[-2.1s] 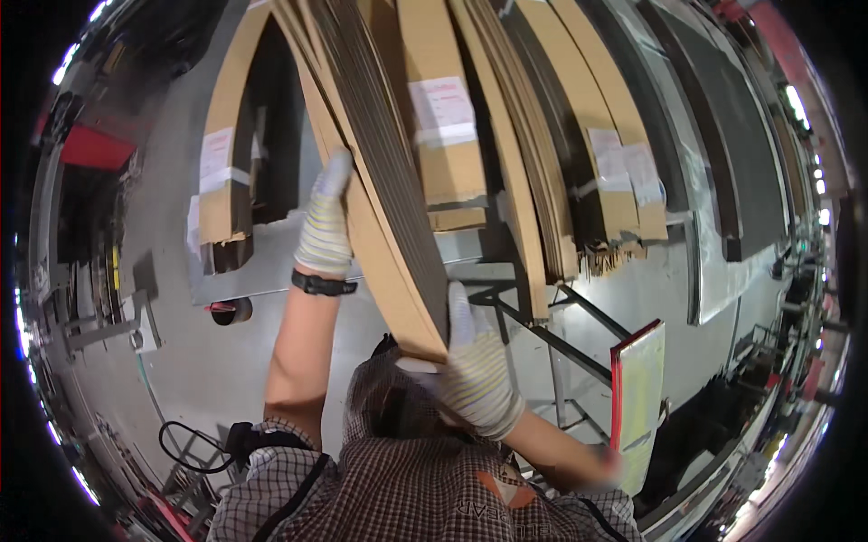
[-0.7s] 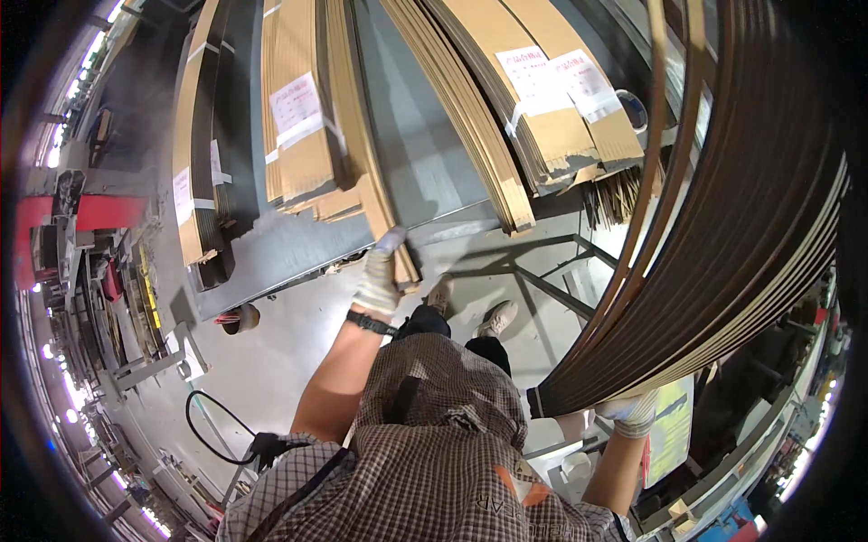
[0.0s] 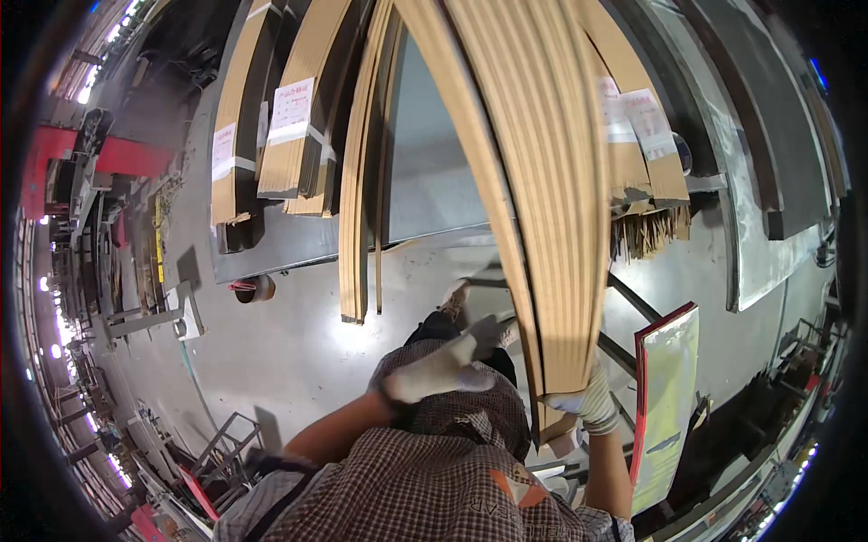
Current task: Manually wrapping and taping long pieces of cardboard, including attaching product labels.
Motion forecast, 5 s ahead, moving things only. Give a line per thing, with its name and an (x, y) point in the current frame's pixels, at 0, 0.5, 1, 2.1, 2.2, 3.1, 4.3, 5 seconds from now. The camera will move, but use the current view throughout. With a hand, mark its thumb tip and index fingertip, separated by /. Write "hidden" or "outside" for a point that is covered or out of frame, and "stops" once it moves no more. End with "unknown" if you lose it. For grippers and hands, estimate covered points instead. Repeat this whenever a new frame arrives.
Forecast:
wide bundle of cardboard strips: (536, 169) (470, 203) (499, 199) (462, 112) stops
narrow bunch of cardboard strips: (535, 131) (535, 131) (535, 131) (520, 107) (526, 117) (524, 128) (524, 143) (601, 151)
left hand: (488, 381)/(499, 331) (530, 365)/(521, 336) (526, 321)/(514, 293) (540, 202)/(517, 176) (538, 218)/(523, 193) (535, 253)/(520, 239) (534, 240)/(534, 237) (558, 189)/(557, 207)
right hand: (539, 404)/(558, 345) (518, 397)/(534, 353) (531, 400)/(530, 387) (548, 219)/(549, 212) (543, 243)/(550, 227) (542, 271)/(558, 239) (528, 293)/(540, 274) (596, 276)/(588, 258)

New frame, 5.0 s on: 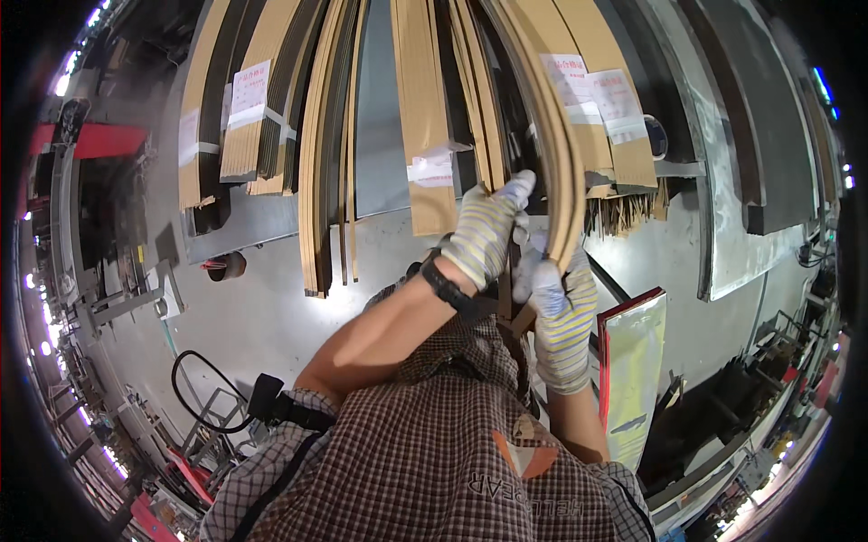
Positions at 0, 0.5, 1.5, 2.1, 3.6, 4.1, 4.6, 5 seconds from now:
wide bundle of cardboard strips: (420, 95) (420, 95) (420, 95) (420, 95) (424, 127) (416, 188) (423, 215) (426, 198)
narrow bunch of cardboard strips: (553, 135) (646, 214) (491, 167) (489, 189) (499, 172) (459, 190) (456, 212) (457, 197)
thin stack of cardboard strips: (480, 108) (477, 116) (470, 165) (479, 184) (473, 100) (497, 159) stops
left hand: (515, 170)/(515, 188) (520, 146)/(520, 159) (501, 258)/(505, 253) (510, 286)/(518, 275) (424, 240)/(442, 236) (435, 267)/(428, 244) (439, 318)/(426, 282) (434, 255)/(440, 242)
right hand: (544, 264)/(539, 243) (625, 379)/(606, 329) (518, 294)/(543, 265) (468, 358)/(524, 302) (463, 308)/(497, 259) (437, 294)/(469, 252) (449, 296)/(466, 268) (438, 284)/(464, 253)

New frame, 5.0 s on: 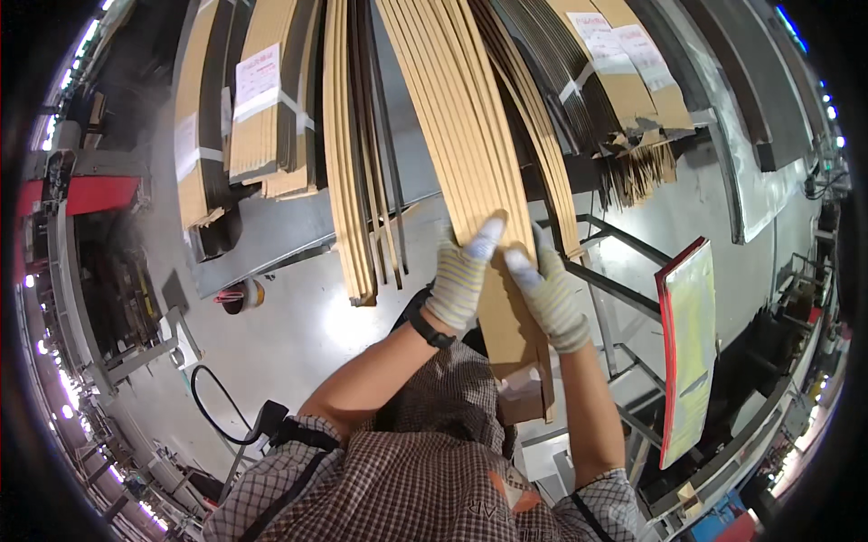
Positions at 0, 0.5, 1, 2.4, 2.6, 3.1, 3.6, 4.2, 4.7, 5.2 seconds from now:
wide bundle of cardboard strips: (471, 169) (566, 362) (576, 472) (518, 451) (512, 451) (502, 441) (496, 441) (508, 428) (597, 432) (705, 286)
left hand: (496, 227)/(494, 216) (554, 432)/(563, 403) (534, 516)/(527, 494) (501, 440)/(494, 448) (504, 438)/(498, 451) (490, 421)/(484, 435) (478, 421)/(473, 428) (492, 417)/(499, 425) (554, 465)/(564, 451) (703, 273)/(703, 291)
right hand: (509, 259)/(518, 226) (565, 485)/(608, 416) (535, 536)/(547, 500) (505, 438)/(494, 445) (503, 443)/(490, 453) (493, 428)/(479, 438) (487, 423)/(479, 435) (507, 423)/(511, 426) (563, 480)/(585, 464) (714, 297)/(721, 292)

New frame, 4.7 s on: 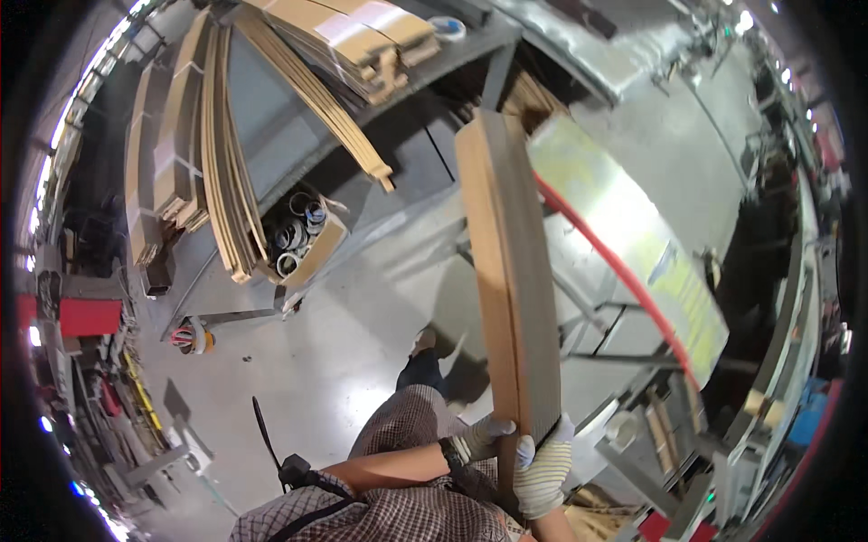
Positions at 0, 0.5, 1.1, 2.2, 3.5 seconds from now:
wide bundle of cardboard strips: (519, 346) (549, 126) (451, 78) (433, 66) (435, 36)
roll of tape: (446, 27) (446, 27) (446, 27) (446, 27) (501, 32)
left hand: (511, 421)/(536, 408) (528, 114)/(551, 134) (452, 85)/(482, 88) (490, 79)/(479, 64) (475, 37)/(467, 40)
right hand: (521, 432)/(557, 408) (552, 121)/(579, 126) (461, 90)/(492, 81) (493, 72)/(482, 67) (512, 24)/(515, 38)

